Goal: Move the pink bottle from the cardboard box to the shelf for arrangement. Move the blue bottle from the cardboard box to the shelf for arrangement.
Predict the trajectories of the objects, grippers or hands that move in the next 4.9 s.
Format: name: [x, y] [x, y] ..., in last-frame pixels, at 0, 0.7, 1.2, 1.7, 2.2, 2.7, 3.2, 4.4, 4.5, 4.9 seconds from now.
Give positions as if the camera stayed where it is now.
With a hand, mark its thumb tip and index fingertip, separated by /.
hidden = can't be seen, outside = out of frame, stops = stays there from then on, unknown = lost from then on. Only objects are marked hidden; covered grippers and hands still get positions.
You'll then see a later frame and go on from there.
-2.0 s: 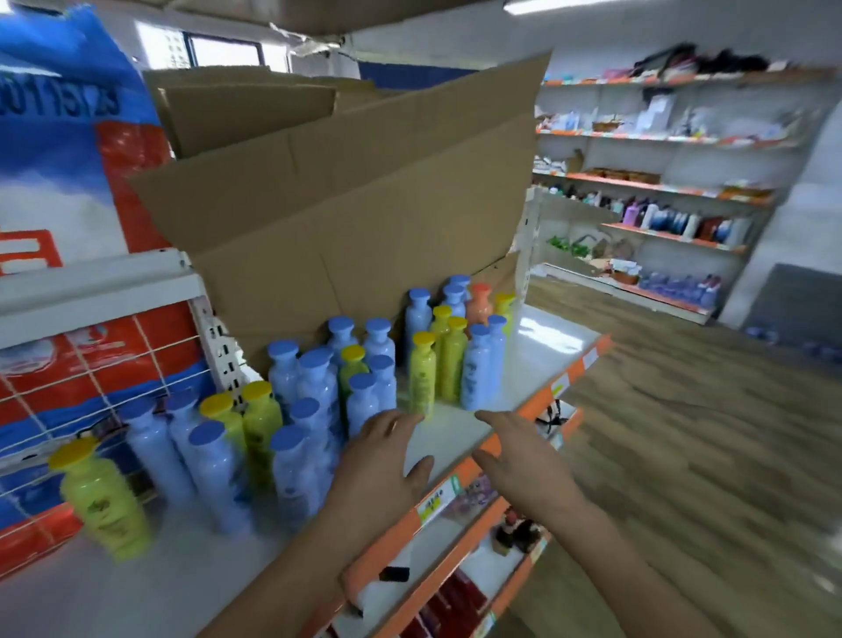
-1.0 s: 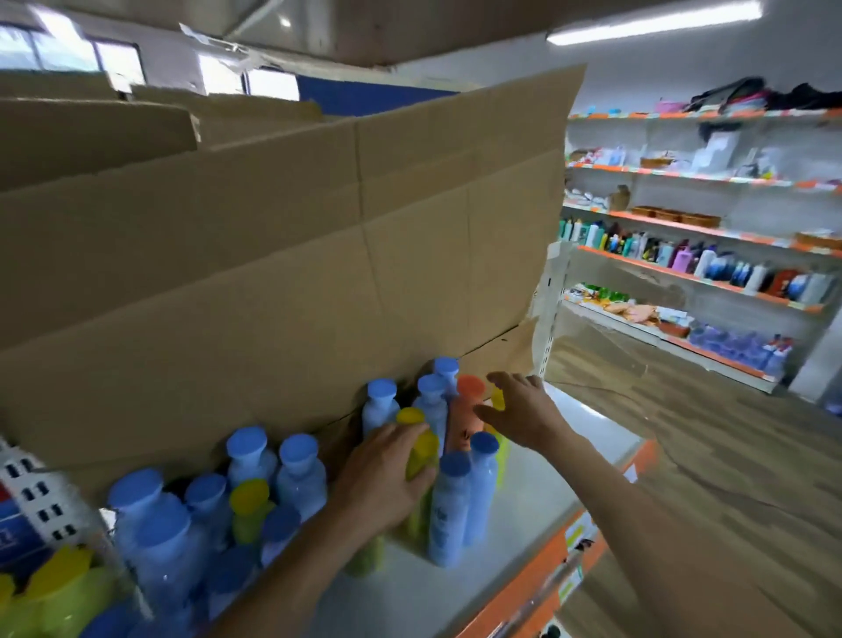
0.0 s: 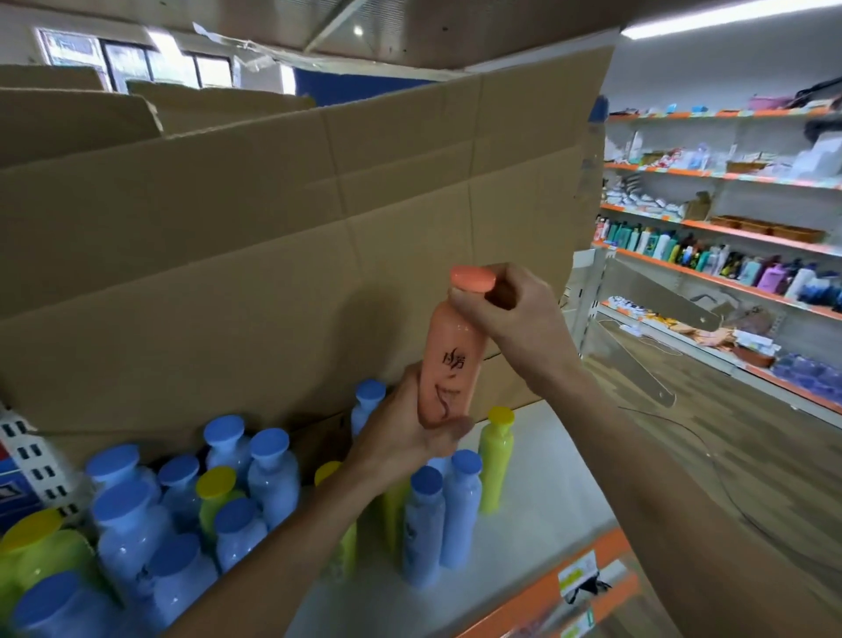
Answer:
pink bottle: [454, 353] [350, 468] [27, 633] outside outside outside outside outside stops
left hand: [470, 420]/[446, 379] [378, 510]/[370, 491] outside outside outside outside outside outside outside outside
right hand: [454, 292]/[466, 280] [322, 448]/[338, 430] outside/[13, 569] outside outside outside outside outside outside outside

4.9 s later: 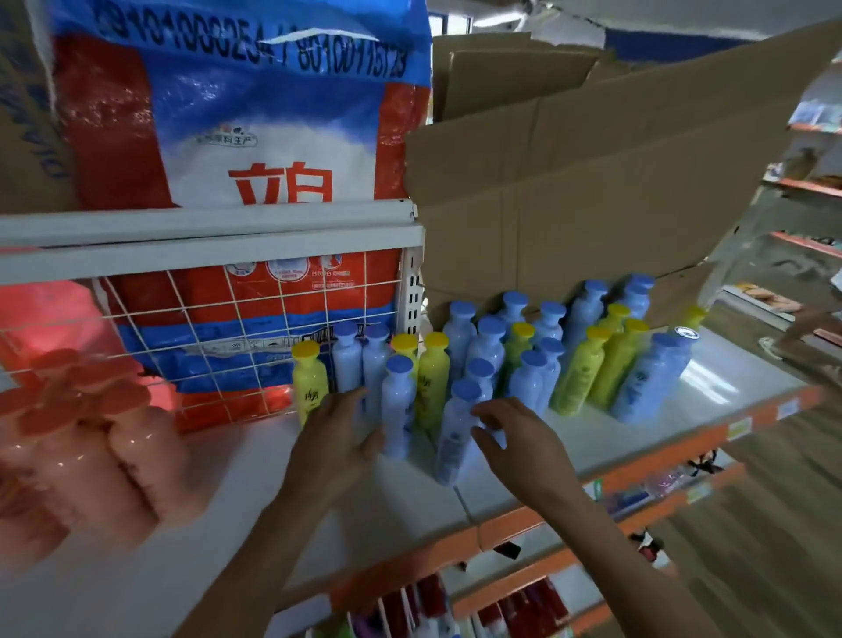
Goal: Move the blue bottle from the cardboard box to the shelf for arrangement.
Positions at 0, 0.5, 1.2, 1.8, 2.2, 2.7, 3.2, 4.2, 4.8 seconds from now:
small yellow-green bottle: [309, 381] [309, 390] [362, 402] [380, 403] stops
small blue bottle: [397, 405] [397, 405] [403, 405] [414, 418] stops
large blue bottle: [459, 338] [459, 338] [459, 338] [459, 338] [459, 338] [462, 341] [460, 345] [391, 293] outside
large blue bottle: [485, 351] [485, 351] [485, 351] [485, 351] [485, 351] [484, 353] [485, 357] [442, 292] [62, 501]
left hand: [390, 427]/[372, 392] [337, 426]/[295, 392] [371, 431]/[362, 414] [380, 435]/[364, 408] [408, 377]/[406, 365] [463, 327]/[463, 302] [473, 323]/[473, 299] [404, 207]/[404, 179] outside
right hand: [474, 431]/[472, 412] [389, 427]/[398, 399] [384, 425]/[408, 415] [408, 464]/[431, 439] [425, 403]/[422, 400] [487, 336]/[498, 308] [482, 334]/[498, 329] [421, 226]/[438, 211] outside

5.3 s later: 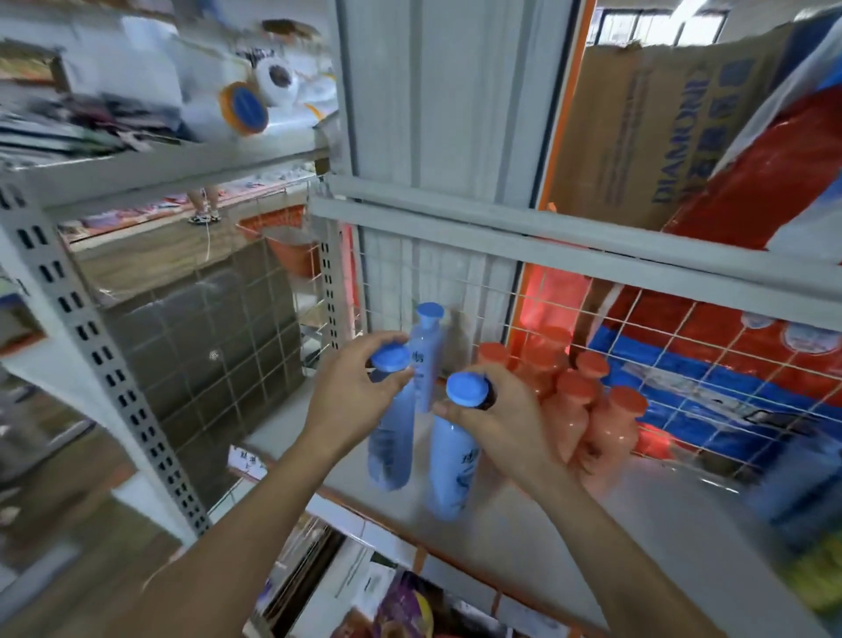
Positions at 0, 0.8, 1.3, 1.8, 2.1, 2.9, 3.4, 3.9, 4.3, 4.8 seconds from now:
large blue bottle: [391, 421] [390, 373] [388, 329] [387, 354] stops
large blue bottle: [457, 445] [418, 380] [411, 381] [429, 369] stops
left hand: [409, 370]/[410, 339] [399, 338]/[398, 315] [398, 351]/[402, 342] [613, 475]/[637, 446] outside outside outside outside outside outside
right hand: [433, 406]/[459, 386] [404, 344]/[423, 342] [414, 381]/[426, 342] [633, 513]/[650, 480] outside outside outside outside outside outside

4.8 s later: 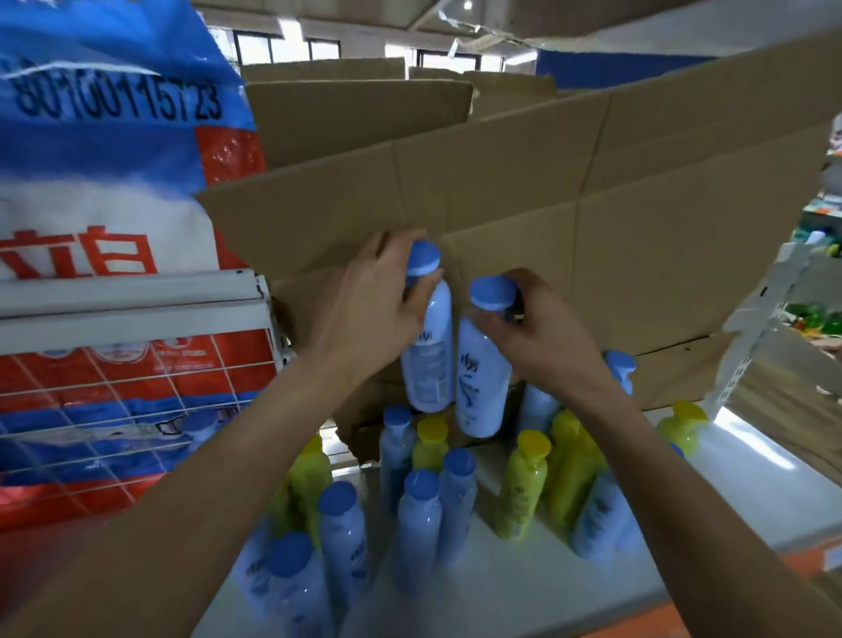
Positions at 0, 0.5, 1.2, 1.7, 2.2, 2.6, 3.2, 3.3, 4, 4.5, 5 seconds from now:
large blue bottle: [426, 329] [122, 422] outside outside outside outside outside stops
large blue bottle: [484, 358] [251, 396] outside outside outside outside outside outside stops
left hand: [434, 270]/[425, 235] [101, 298]/[104, 252] outside outside outside outside outside outside outside [429, 615]/[468, 509] [507, 461]/[517, 407]
right hand: [474, 305]/[489, 295] [183, 315]/[205, 296] outside outside outside outside outside outside outside outside [580, 516]/[601, 465]

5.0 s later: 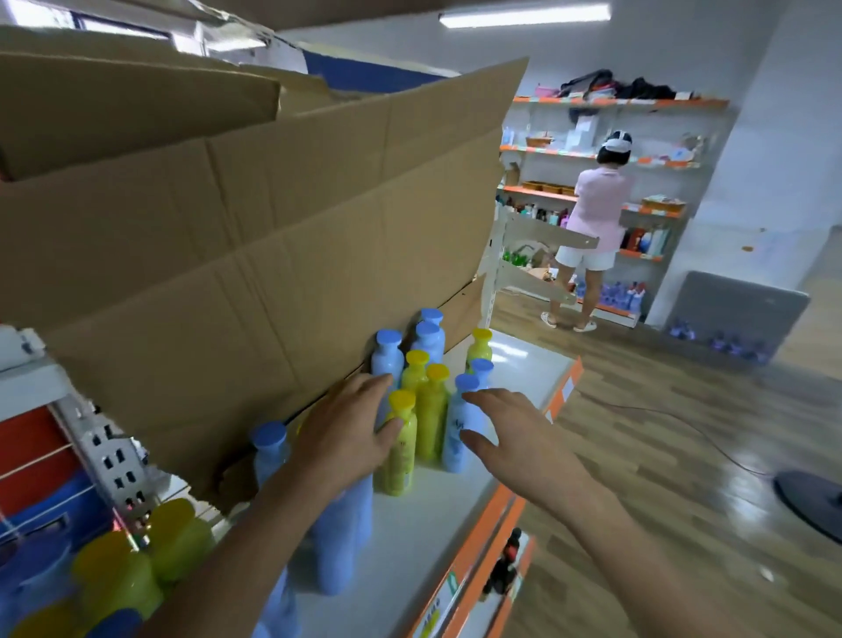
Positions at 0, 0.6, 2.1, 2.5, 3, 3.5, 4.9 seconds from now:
large blue bottle: [387, 360] [394, 360] [379, 316] [276, 352] hidden hidden hidden
large blue bottle: [426, 345] [426, 345] [434, 287] [385, 312] outside hidden hidden
left hand: [402, 416]/[388, 373] [412, 342]/[396, 316] [384, 271]/[364, 254] [261, 270]/[239, 230] unknown
right hand: [464, 428]/[463, 387] [444, 333]/[436, 308] [419, 262]/[421, 244] [352, 262]/[357, 248] unknown

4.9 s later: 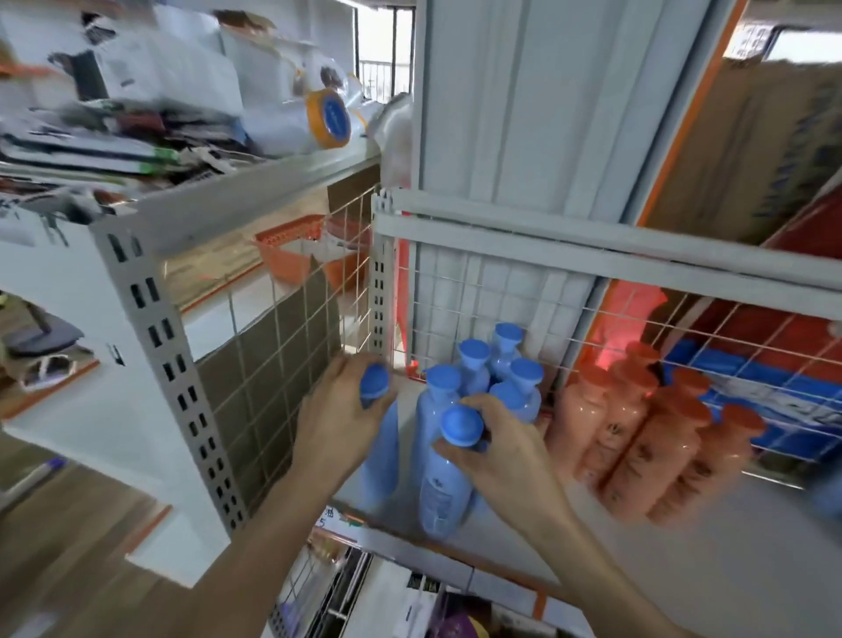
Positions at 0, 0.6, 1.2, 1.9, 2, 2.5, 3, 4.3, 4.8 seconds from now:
large blue bottle: [378, 434] [396, 434] [398, 429] [432, 449] [432, 449] hidden hidden hidden hidden
large blue bottle: [449, 472] [459, 475] [457, 469] [486, 475] [486, 475] hidden hidden hidden hidden
left hand: [393, 387]/[384, 363] [414, 400]/[411, 363] [415, 407]/[411, 358] [711, 487]/[691, 439] [817, 527]/[797, 482] outside outside outside outside
right hand: [439, 442]/[458, 414] [446, 440]/[470, 421] [449, 444]/[471, 403] [756, 521]/[755, 472] outside outside outside outside outside

